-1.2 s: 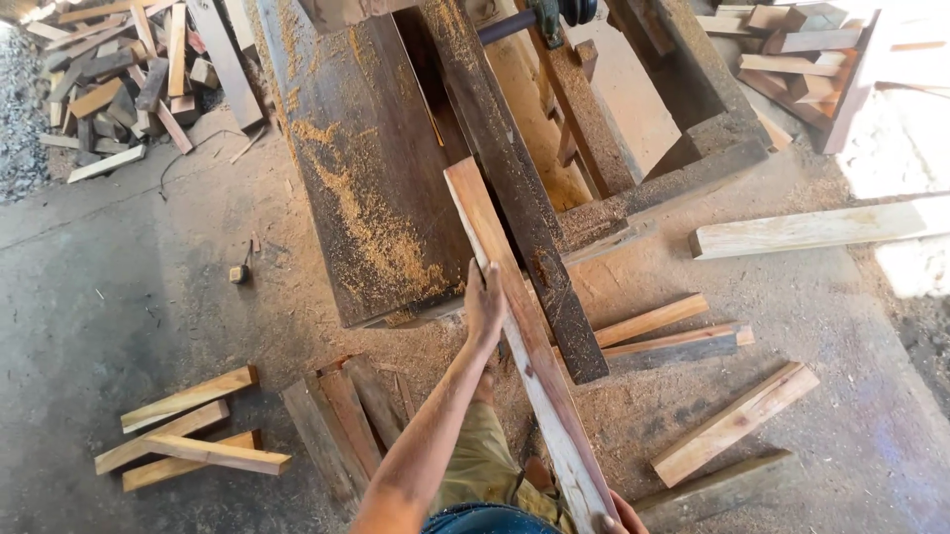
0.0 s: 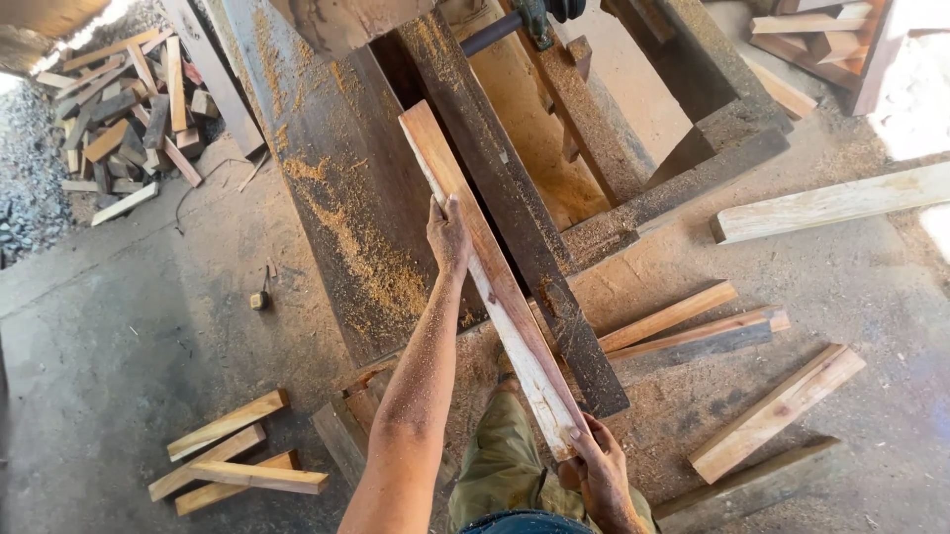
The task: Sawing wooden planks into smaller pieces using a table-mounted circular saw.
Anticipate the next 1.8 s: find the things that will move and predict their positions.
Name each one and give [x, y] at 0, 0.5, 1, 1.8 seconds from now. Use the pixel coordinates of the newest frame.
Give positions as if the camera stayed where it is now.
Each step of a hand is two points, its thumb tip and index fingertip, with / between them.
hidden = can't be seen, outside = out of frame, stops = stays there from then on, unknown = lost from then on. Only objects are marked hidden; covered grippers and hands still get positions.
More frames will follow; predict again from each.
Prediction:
long reddish wooden plank: [494, 282] [494, 279] [490, 275] [482, 247]
right hand: [577, 429]/[576, 416] [575, 419]/[576, 412] [579, 450]/[583, 437] [537, 398]/[539, 358]

